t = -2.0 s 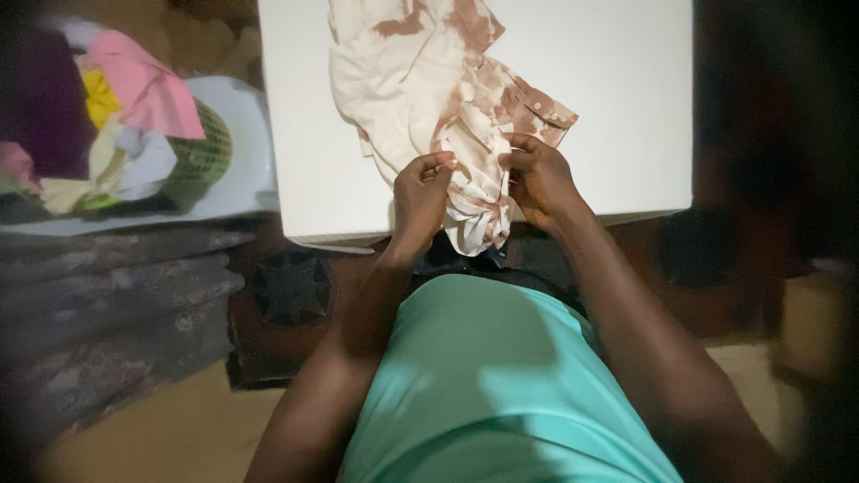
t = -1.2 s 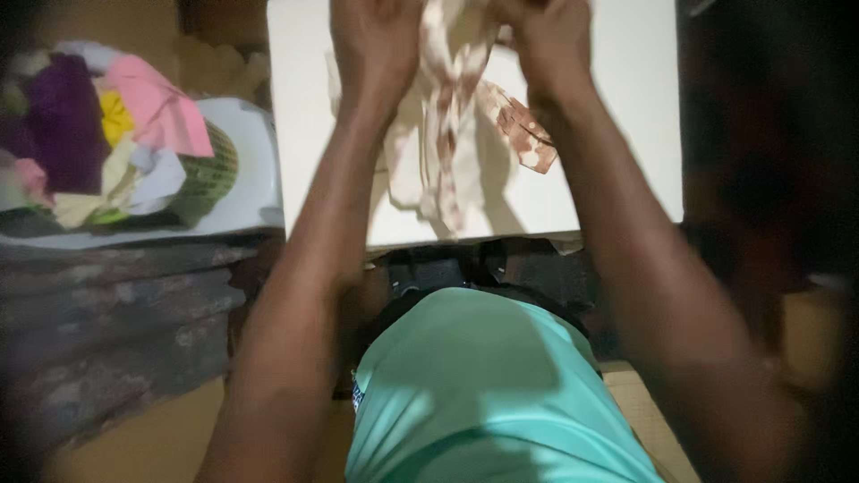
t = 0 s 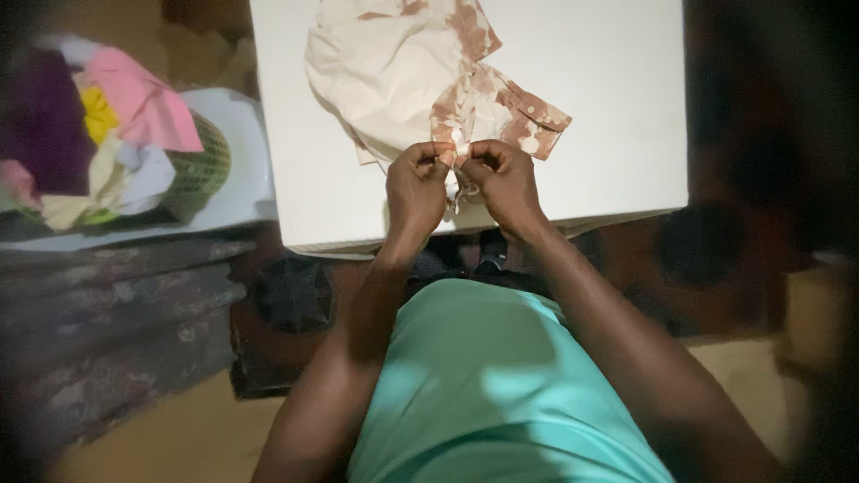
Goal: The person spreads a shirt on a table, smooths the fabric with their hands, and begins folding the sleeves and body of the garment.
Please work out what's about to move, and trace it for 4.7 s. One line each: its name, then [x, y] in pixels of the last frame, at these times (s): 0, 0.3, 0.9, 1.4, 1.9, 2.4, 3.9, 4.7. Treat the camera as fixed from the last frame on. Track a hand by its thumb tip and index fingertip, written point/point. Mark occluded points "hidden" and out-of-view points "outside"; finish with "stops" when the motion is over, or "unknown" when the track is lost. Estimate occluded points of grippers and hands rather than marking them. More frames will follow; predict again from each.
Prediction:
left hand: [450, 154]/[448, 151] [449, 160]/[443, 152] [455, 157]/[454, 169] [447, 169]/[457, 173] [448, 153]/[454, 162] [443, 149]/[443, 156] [453, 161]/[446, 154] [458, 160]/[451, 153]
right hand: [462, 161]/[458, 159] [466, 163]/[462, 159] [459, 166]/[465, 164] [452, 172]/[461, 164] [462, 165]/[461, 158] [461, 163]/[462, 156] [475, 154]/[469, 157] [483, 157]/[479, 160]

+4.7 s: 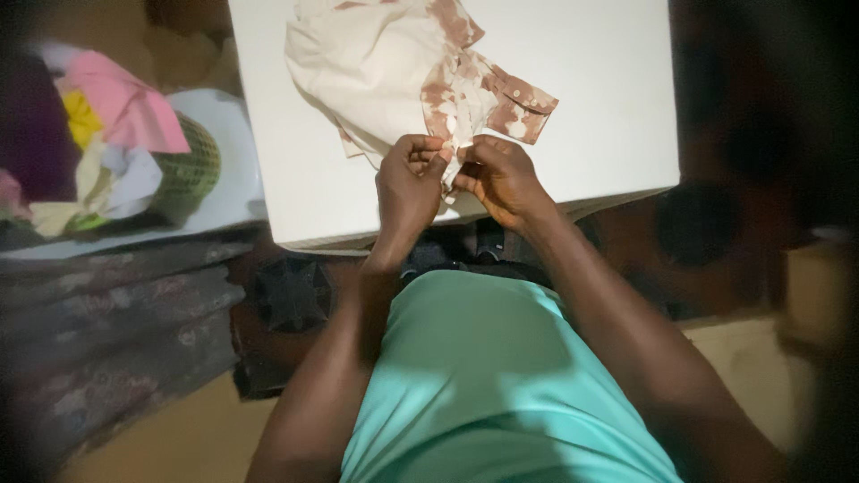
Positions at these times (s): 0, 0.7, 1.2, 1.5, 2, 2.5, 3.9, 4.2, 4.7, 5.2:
left hand: [446, 152]/[439, 146] [440, 154]/[436, 143] [439, 157]/[434, 147] [449, 156]/[445, 155] [436, 161]/[438, 161] [440, 150]/[441, 160] [455, 202]/[442, 187] [423, 163]/[413, 143] [425, 130]/[418, 121] [426, 129]/[417, 125]
right hand: [471, 148]/[468, 152] [461, 148]/[462, 156] [460, 159]/[458, 153] [456, 163]/[462, 159] [445, 167]/[455, 160] [456, 162]/[457, 158] [456, 139]/[456, 147] [445, 132]/[443, 132] [439, 125]/[436, 123] [456, 123]/[453, 126]

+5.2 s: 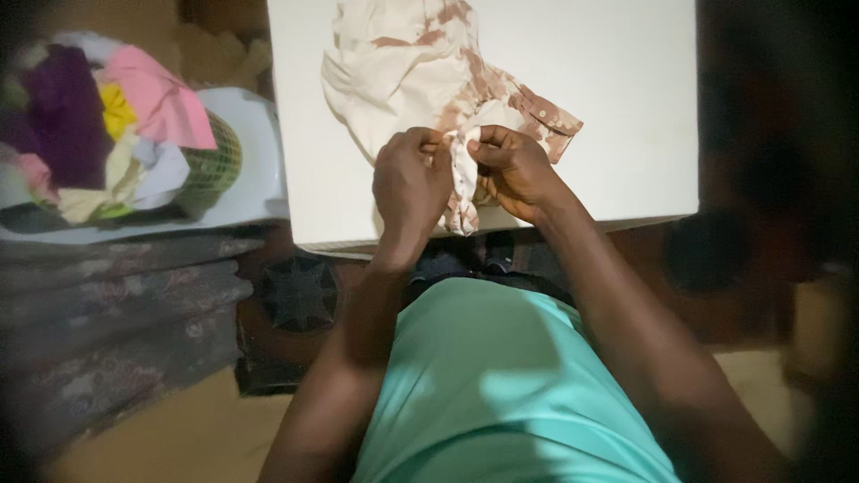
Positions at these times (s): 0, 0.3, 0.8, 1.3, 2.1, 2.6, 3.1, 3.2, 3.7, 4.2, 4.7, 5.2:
cream shirt with brown patches: [436, 94] [432, 95] [432, 97] [430, 96] [425, 99] [426, 100] [427, 102] [428, 101] [425, 103] [426, 113] [420, 99] [425, 106]
left hand: [444, 145]/[436, 140] [455, 144]/[445, 138] [459, 148]/[448, 146] [451, 148]/[449, 148] [451, 142]/[459, 157] [449, 154]/[455, 156] [453, 154]/[459, 162] [454, 155]/[457, 162] [453, 179]/[451, 176] [453, 196]/[452, 193] [416, 97]/[425, 116] [430, 121]/[446, 134]
right hand: [473, 140]/[471, 143] [465, 138]/[469, 145] [471, 152]/[476, 159] [467, 144]/[464, 154] [465, 174]/[453, 156] [471, 164]/[475, 158] [468, 157]/[470, 167] [468, 157]/[470, 168] [466, 163]/[463, 171] [457, 105]/[472, 108] [429, 124]/[427, 89] [450, 137]/[462, 132]

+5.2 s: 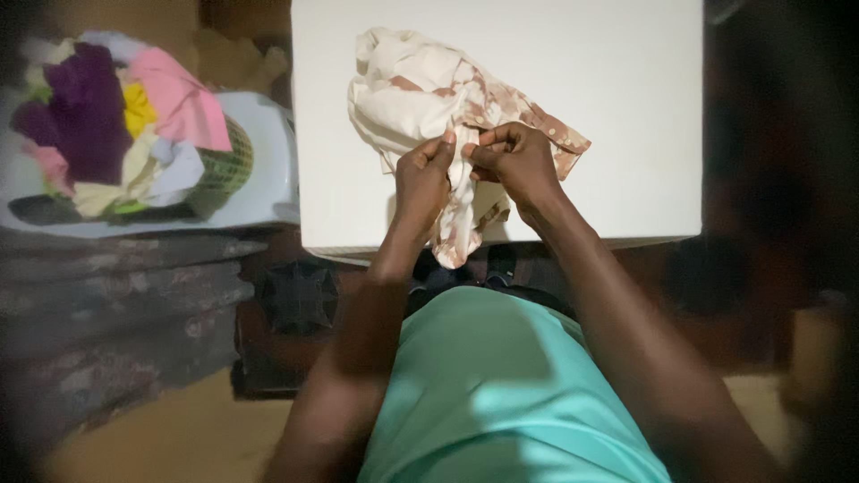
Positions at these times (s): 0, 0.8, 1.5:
left hand: [451, 133]/[465, 146] [457, 150]/[468, 145] [468, 155]/[470, 156]
right hand: [469, 149]/[480, 145] [485, 150]/[483, 141] [474, 165]/[468, 123]

